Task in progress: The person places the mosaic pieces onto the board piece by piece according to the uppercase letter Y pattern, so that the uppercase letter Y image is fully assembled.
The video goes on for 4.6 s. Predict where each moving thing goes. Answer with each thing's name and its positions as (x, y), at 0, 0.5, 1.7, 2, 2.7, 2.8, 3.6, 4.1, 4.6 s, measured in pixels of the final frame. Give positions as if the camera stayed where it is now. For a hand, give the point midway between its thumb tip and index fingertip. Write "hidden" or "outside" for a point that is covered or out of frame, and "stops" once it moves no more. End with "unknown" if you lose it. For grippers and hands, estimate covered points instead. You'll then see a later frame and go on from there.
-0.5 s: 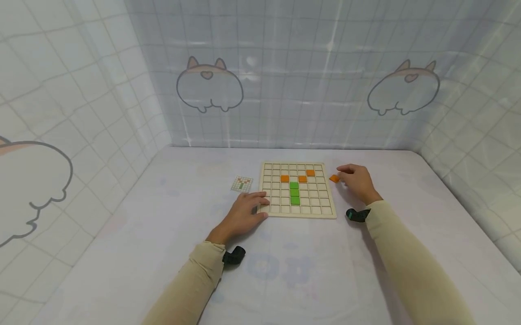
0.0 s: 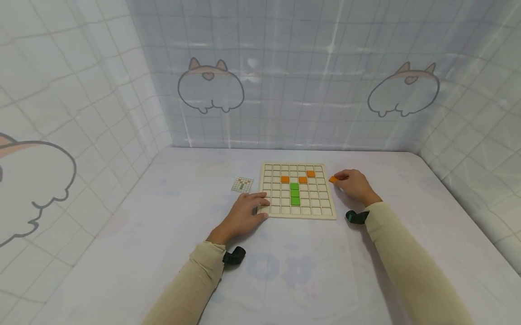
orange square mosaic tile: (333, 180) (333, 179) (315, 170) (307, 169) (297, 171) (297, 170) (283, 167) (280, 170) (276, 173)
right hand: (330, 180) (330, 181) (310, 168) (302, 168) (292, 170) (291, 169) (277, 166) (273, 169) (271, 171)

